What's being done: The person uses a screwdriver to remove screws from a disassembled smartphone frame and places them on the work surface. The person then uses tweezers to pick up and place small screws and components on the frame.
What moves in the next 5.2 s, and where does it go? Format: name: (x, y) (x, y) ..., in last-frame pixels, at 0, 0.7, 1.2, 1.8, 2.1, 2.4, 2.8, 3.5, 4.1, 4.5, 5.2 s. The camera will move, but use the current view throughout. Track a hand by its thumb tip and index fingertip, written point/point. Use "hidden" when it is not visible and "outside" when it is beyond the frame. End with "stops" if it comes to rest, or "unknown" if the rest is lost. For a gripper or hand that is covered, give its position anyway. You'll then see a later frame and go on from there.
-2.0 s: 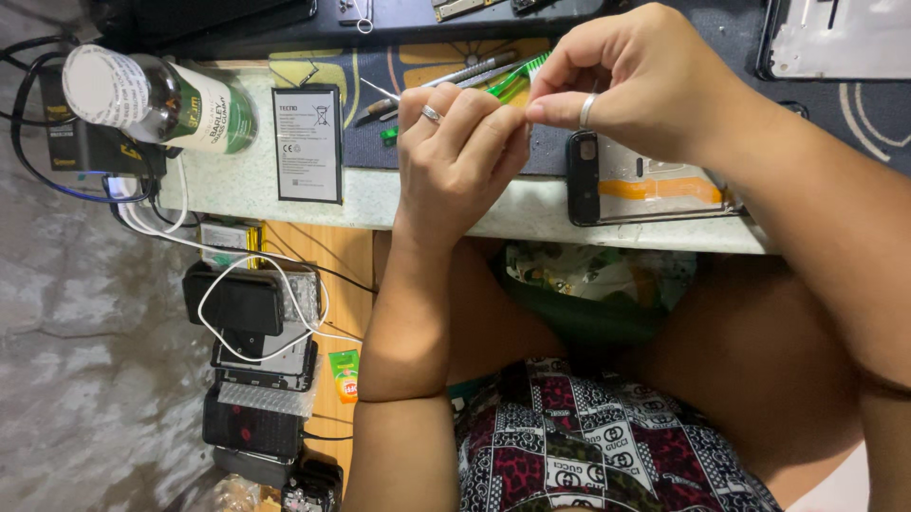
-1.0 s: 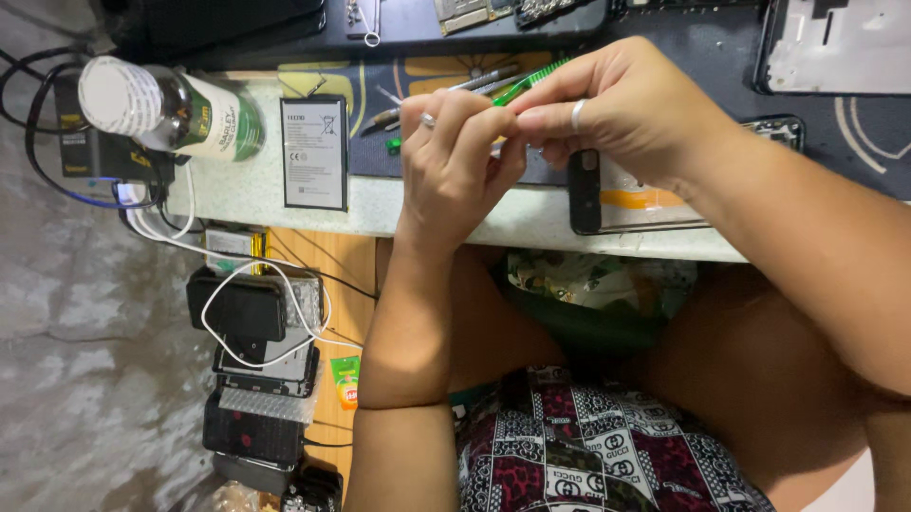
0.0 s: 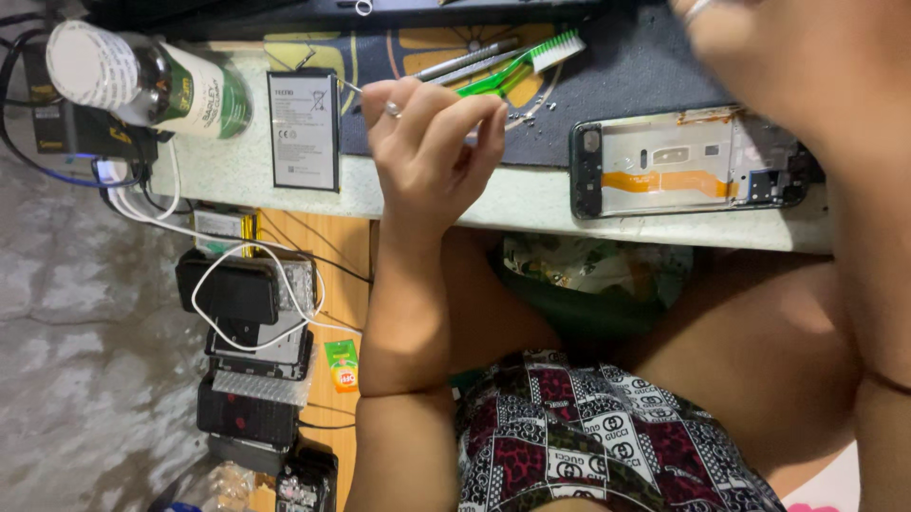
silver screwdriver with red cap: (354, 87) (399, 123) (442, 105) (487, 113) (480, 109) (474, 102) (470, 103) (460, 110) (423, 125) stops
smartphone frame with orange flex cable: (683, 162) (683, 162) (683, 162) (683, 162) (685, 167) (677, 144) (728, 143) stops
left hand: (511, 99)/(493, 104) (433, 112)/(366, 76) (475, 103)/(399, 87) (526, 108)/(470, 85) (519, 104)/(461, 78) (513, 98)/(453, 74) (508, 97)/(448, 74) (499, 105)/(438, 88) (430, 115)/(356, 111) (430, 122)/(350, 116) (433, 123)/(353, 120)
right hand: (701, 30)/(675, 16) (630, 89)/(590, 82) (605, 94)/(591, 74) (614, 112)/(610, 83) (645, 128)/(636, 107) (648, 90)/(647, 60) (602, 73)/(599, 53) (557, 99)/(572, 81) (557, 73)/(568, 59) (547, 79)/(551, 70) (543, 86)/(544, 81)

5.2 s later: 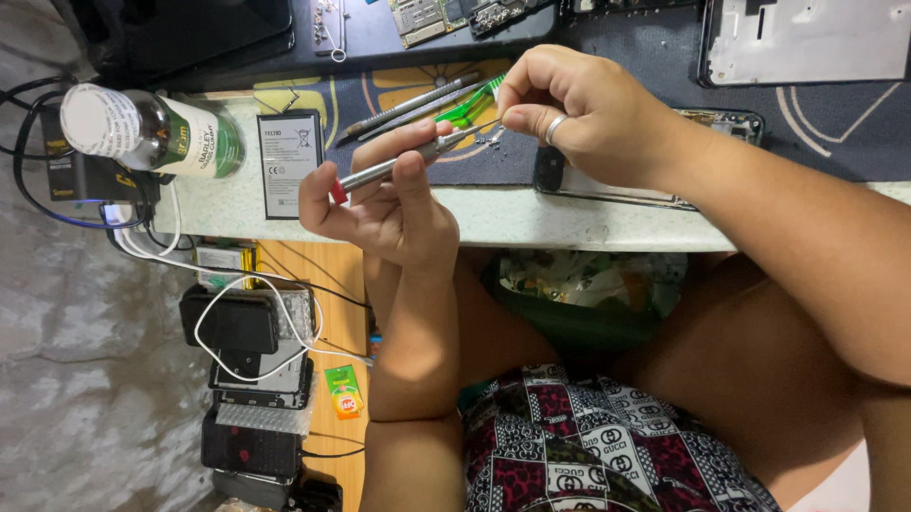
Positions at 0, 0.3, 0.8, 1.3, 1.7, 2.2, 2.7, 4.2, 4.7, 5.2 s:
silver screwdriver with red cap: (399, 164) (400, 161) (395, 159) (392, 165) (396, 152) (395, 143) (406, 134) (494, 137) (525, 114) (560, 88)
smartphone frame with orange flex cable: (643, 168) (643, 168) (643, 168) (643, 168) (643, 168) (643, 168) (643, 168) (626, 147) (637, 149) (643, 152)
left hand: (406, 160)/(335, 161) (406, 156)/(335, 157) (407, 149)/(324, 154) (394, 161)/(322, 167) (421, 153)/(320, 156) (428, 144)/(309, 145) (441, 137)/(323, 134) (513, 147)/(458, 123) (566, 127)/(558, 76) (566, 100)/(562, 41)
right hand: (508, 121)/(509, 116) (508, 120)/(507, 116) (504, 117)/(509, 107) (501, 118)/(505, 111) (505, 111)/(511, 102) (512, 104)/(515, 93) (532, 104)/(519, 103) (596, 204)/(577, 123) (599, 202)/(563, 129) (601, 205)/(571, 139)

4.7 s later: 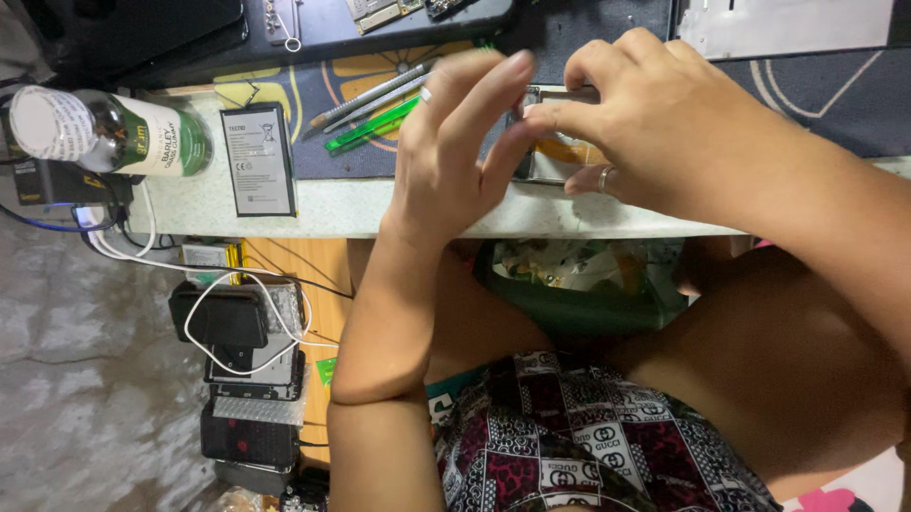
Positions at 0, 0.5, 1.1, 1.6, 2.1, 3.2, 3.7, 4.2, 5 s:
silver screwdriver with red cap: (489, 106) (522, 78) (517, 81) (513, 84) (503, 91) (353, 80) (354, 77) (361, 79) (360, 117)
smartphone frame with orange flex cable: (592, 141) (596, 145) (591, 148) (587, 151) (563, 151) (607, 156) stops
left hand: (533, 117)/(516, 66) (530, 90)/(518, 28) (530, 92)/(507, 33) (530, 97)/(503, 40) (511, 97)/(500, 36) (391, 76)/(279, 62) (397, 73)/(280, 60) (401, 77)/(290, 61) (382, 123)/(258, 158)
right hand: (577, 191)/(536, 118) (578, 195)/(544, 128) (584, 180)/(536, 115) (585, 189)/(546, 121) (576, 186)/(544, 120) (500, 114)/(509, 108) (500, 116)/(510, 99) (490, 107)/(510, 99) (501, 19)/(502, 45)

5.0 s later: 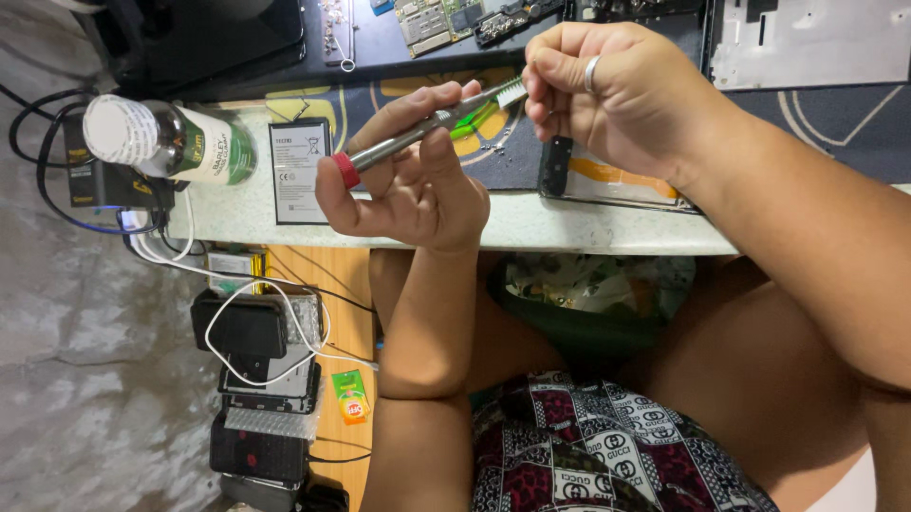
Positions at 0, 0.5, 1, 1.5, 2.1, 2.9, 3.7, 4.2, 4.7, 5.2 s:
silver screwdriver with red cap: (417, 132) (423, 129) (427, 127) (427, 119) (429, 122) (527, 123) (557, 112) (567, 118) stops
smartphone frame with orange flex cable: (643, 174) (643, 174) (643, 174) (643, 174) (643, 174) (620, 157) (617, 159) (614, 161) (603, 162) (600, 161)
left hand: (435, 139)/(323, 166) (444, 132)/(339, 152) (446, 129)/(342, 152) (469, 118)/(350, 142) (472, 115)/(349, 138) (548, 134)/(508, 90) (577, 130)/(558, 79) (567, 122)/(564, 79) (580, 125)/(578, 79) (589, 125)/(581, 79)
right hand: (542, 49)/(542, 73) (529, 64)/(528, 87) (527, 68)/(529, 89) (530, 63)/(531, 82) (554, 53)/(535, 66) (586, 208)/(585, 121) (586, 212)/(588, 132) stops

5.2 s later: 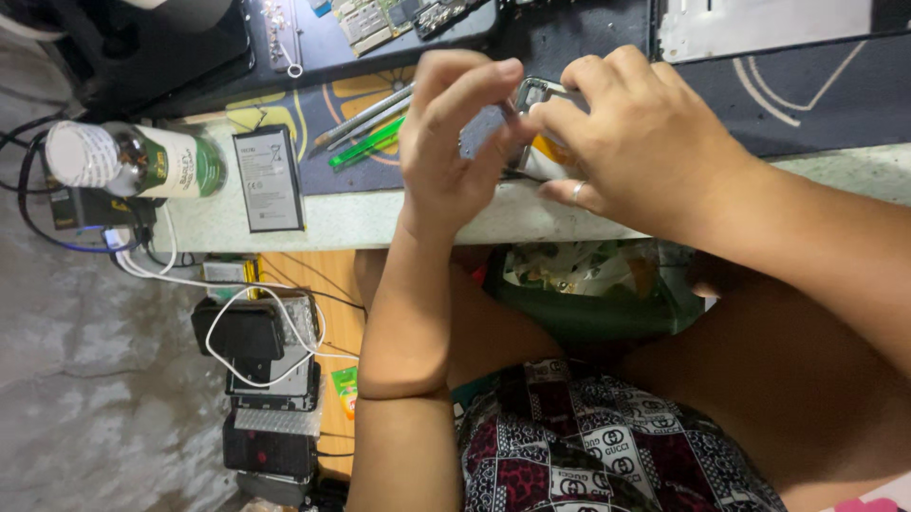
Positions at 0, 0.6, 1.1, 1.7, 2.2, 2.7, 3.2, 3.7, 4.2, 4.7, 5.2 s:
silver screwdriver with red cap: (505, 105) (343, 115) (361, 120) (362, 121) (360, 129) (365, 124) (364, 121) (362, 121) (362, 120) (356, 111) (367, 106)
smartphone frame with orange flex cable: (558, 146) (600, 164) stops
left hand: (532, 113)/(507, 68) (370, 110)/(279, 109) (395, 108)/(300, 113) (398, 110)/(308, 122) (382, 123)/(287, 145) (387, 122)/(292, 130) (383, 121)/(285, 127) (386, 116)/(282, 135) (385, 113)/(280, 133) (398, 111)/(270, 119) (406, 111)/(283, 103)
right hand: (551, 195)/(545, 116) (537, 147)/(535, 114) (481, 116)/(478, 116) (477, 113)/(485, 113) (484, 74)/(488, 62) (484, 79)/(489, 72) (478, 90)/(480, 75) (473, 82)/(480, 71) (475, 85)/(482, 75) (479, 75)/(483, 63) (516, 88)/(526, 73)

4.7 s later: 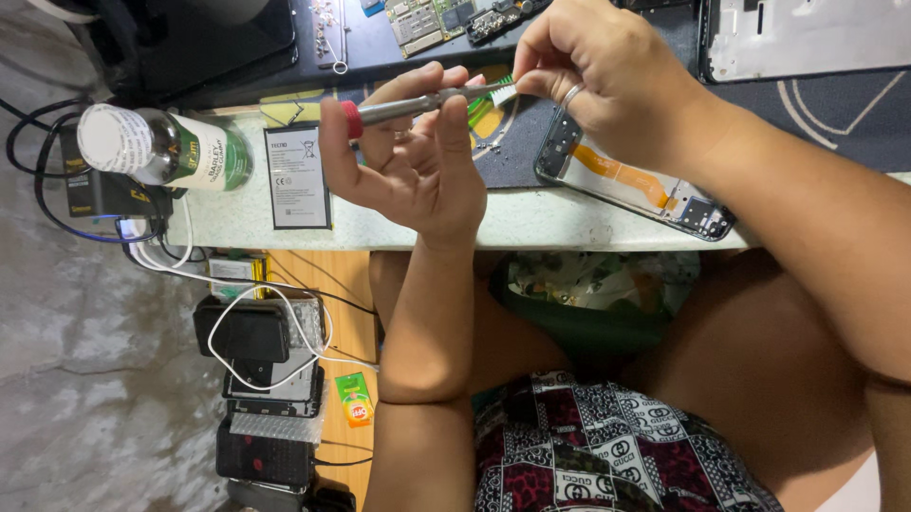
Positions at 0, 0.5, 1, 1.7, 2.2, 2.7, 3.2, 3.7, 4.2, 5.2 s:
silver screwdriver with red cap: (416, 105) (423, 102) (490, 109) (523, 107) (533, 107) (554, 109) (548, 102) (541, 94) (549, 100) (401, 78)
smartphone frame with orange flex cable: (638, 172) (638, 172) (596, 154) (596, 156) (595, 157) (588, 156) (586, 158) (585, 157) (587, 157) (586, 145)
tiny screw: (514, 84) (520, 94) (543, 131) hidden hidden hidden hidden hidden hidden hidden
left hand: (454, 109)/(333, 107) (460, 109)/(344, 94) (514, 119)/(452, 75) (541, 114)/(508, 68) (551, 110)/(525, 68) (552, 109)/(544, 62) (557, 110)/(547, 58) (566, 108)/(546, 57) (560, 108)/(548, 56) (436, 80)/(339, 58)
right hand: (526, 81)/(532, 69) (561, 96)/(572, 82) (575, 200)/(577, 112) (575, 197)/(579, 111) (576, 197)/(580, 112) (576, 200)/(583, 113) (574, 202)/(580, 116) (576, 199)/(581, 119) (577, 200)/(584, 116) (566, 186)/(541, 128)

